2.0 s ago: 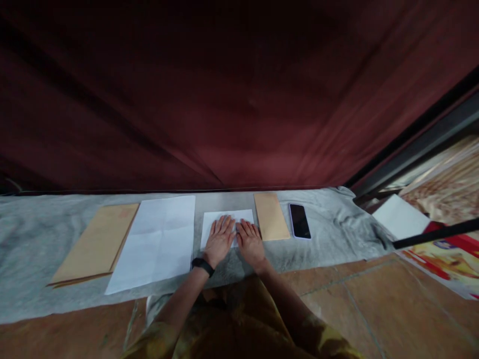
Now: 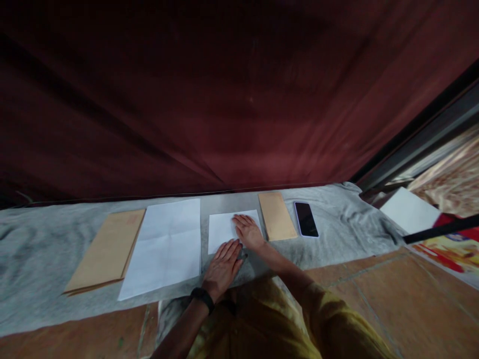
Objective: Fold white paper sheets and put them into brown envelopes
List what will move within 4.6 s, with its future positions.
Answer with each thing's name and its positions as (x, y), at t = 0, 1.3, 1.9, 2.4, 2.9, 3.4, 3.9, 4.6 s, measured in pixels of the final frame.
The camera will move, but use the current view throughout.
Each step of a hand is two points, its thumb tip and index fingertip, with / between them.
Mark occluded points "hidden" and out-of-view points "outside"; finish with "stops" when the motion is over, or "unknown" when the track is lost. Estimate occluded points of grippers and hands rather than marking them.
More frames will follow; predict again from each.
left hand: (241, 261)/(242, 247) (237, 246)/(240, 233) (233, 234)/(231, 220) (230, 235)/(226, 220) (239, 238)/(241, 226) (237, 229)/(237, 217) (238, 243)/(238, 230) (227, 251)/(224, 237)
right hand: (237, 229)/(232, 220) (244, 238)/(242, 227) (245, 238)/(242, 226) (245, 239)/(242, 226) (245, 239)/(242, 227) (245, 238)/(242, 227) (245, 239)/(242, 227) (248, 239)/(247, 227)

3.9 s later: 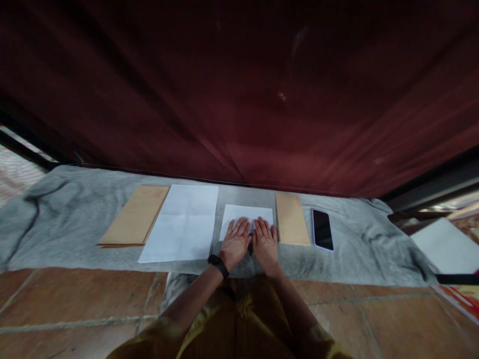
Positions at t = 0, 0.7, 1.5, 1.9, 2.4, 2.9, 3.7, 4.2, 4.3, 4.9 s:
left hand: (249, 236)/(250, 224) (237, 241)/(236, 227) (228, 226)/(225, 216) (233, 228)/(226, 222) (229, 222)/(229, 223) (248, 234)/(255, 224) (246, 227)/(254, 219) (245, 217)/(253, 212) (247, 216)/(253, 210) (252, 211)/(250, 212)
right hand: (256, 234)/(255, 221) (259, 235)/(259, 223) (265, 228)/(267, 217) (259, 234)/(259, 219) (252, 241)/(249, 228) (253, 242)/(249, 229) (255, 251)/(248, 240) stops

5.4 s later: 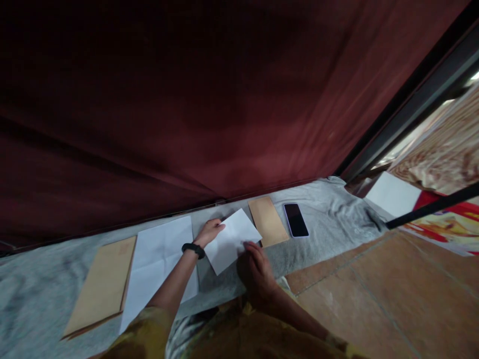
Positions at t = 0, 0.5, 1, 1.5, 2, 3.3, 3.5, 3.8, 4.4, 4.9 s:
folded white paper sheet: (232, 240) (225, 228) (222, 232) (231, 261) (230, 247) (230, 254) stops
left hand: (225, 226)/(221, 231) (211, 226)/(209, 231) (202, 242)/(206, 237) (212, 281)/(220, 268) (218, 258)/(215, 263) (215, 264)/(214, 267) (216, 264)/(216, 266) (220, 266)/(222, 259) (239, 281)/(235, 260) (238, 286)/(229, 264)
right hand: (252, 259)/(247, 248) (240, 235)/(236, 238) (244, 226)/(237, 225) (251, 264)/(244, 259) (247, 249)/(245, 247) (249, 249)/(247, 249) (250, 249)/(248, 248) (250, 251)/(248, 245) (232, 265)/(226, 255) (239, 264)/(231, 254)

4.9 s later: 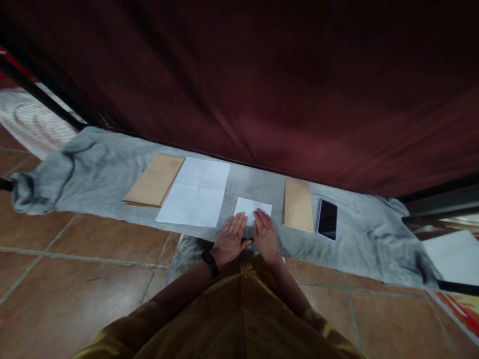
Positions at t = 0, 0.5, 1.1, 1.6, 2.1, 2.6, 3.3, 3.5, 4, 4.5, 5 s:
left hand: (249, 241)/(248, 219) (242, 240)/(238, 219) (251, 244)/(251, 229) (251, 242)/(250, 229) (253, 240)/(254, 226) (254, 234)/(260, 225) (267, 220)/(274, 213) (268, 218)/(274, 210) (260, 240)/(266, 226) (250, 238)/(253, 223) (253, 239)/(256, 225)
right hand: (257, 224)/(253, 213) (268, 229)/(263, 215) (248, 230)/(242, 221) (241, 215)/(236, 207) (258, 222)/(253, 213) (267, 237)/(262, 228) (266, 237)/(262, 229) (266, 237)/(262, 228) (269, 235)/(264, 226) (267, 235)/(263, 227) (259, 233)/(257, 223)

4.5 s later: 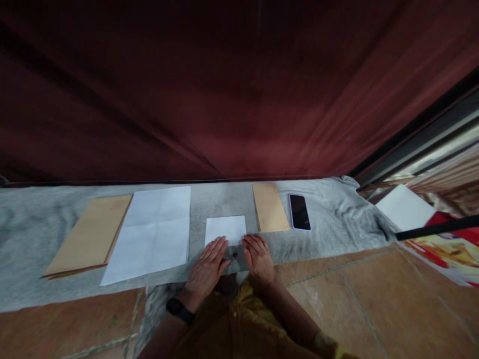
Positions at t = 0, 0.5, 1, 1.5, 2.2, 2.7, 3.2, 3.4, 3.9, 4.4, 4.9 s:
folded white paper sheet: (225, 231) (225, 231) (226, 231) (225, 232) (226, 231) (225, 231) (225, 231) (226, 232) (226, 230) (220, 215) (223, 231)
left hand: (229, 261)/(229, 243) (232, 261)/(232, 243) (220, 264)/(217, 244) (245, 262)/(242, 244) (245, 263)/(243, 247) (245, 263)/(243, 249) (244, 264)/(243, 246) (236, 265)/(232, 245) (226, 259)/(220, 240) (216, 226)/(223, 225) (223, 239)/(225, 237)
right hand: (246, 251)/(239, 243) (237, 252)/(232, 242) (243, 256)/(239, 242) (242, 242)/(238, 232) (242, 245)/(236, 235) (240, 230)/(238, 220) (242, 242)/(240, 230) (244, 240)/(244, 226) (243, 232)/(242, 225) (234, 237)/(227, 225) (238, 246)/(233, 236)

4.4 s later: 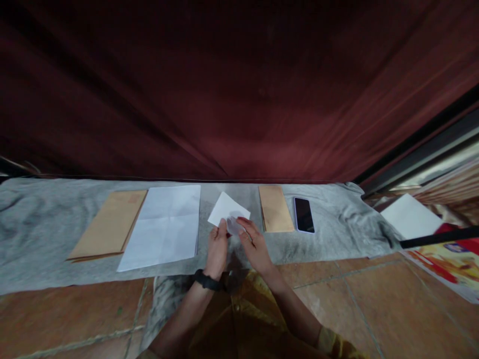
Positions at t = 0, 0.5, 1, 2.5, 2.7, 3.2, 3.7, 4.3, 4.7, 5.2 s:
folded white paper sheet: (229, 212) (231, 229) stops
left hand: (226, 222)/(232, 222) (230, 236)/(232, 234) (236, 258)/(237, 241) (226, 265)/(219, 241) (223, 260)/(220, 240) (228, 239)/(226, 222) (228, 233)/(225, 218) (225, 232)/(218, 218) (224, 233)/(218, 218) (224, 237)/(217, 223)
right hand: (242, 232)/(236, 222) (244, 243)/(239, 234) (244, 246)/(239, 236) (247, 259)/(243, 242) (244, 254)/(240, 240) (234, 246)/(229, 235) (233, 234)/(230, 223) (244, 231)/(244, 219) (230, 236)/(229, 225) (241, 238)/(242, 224)

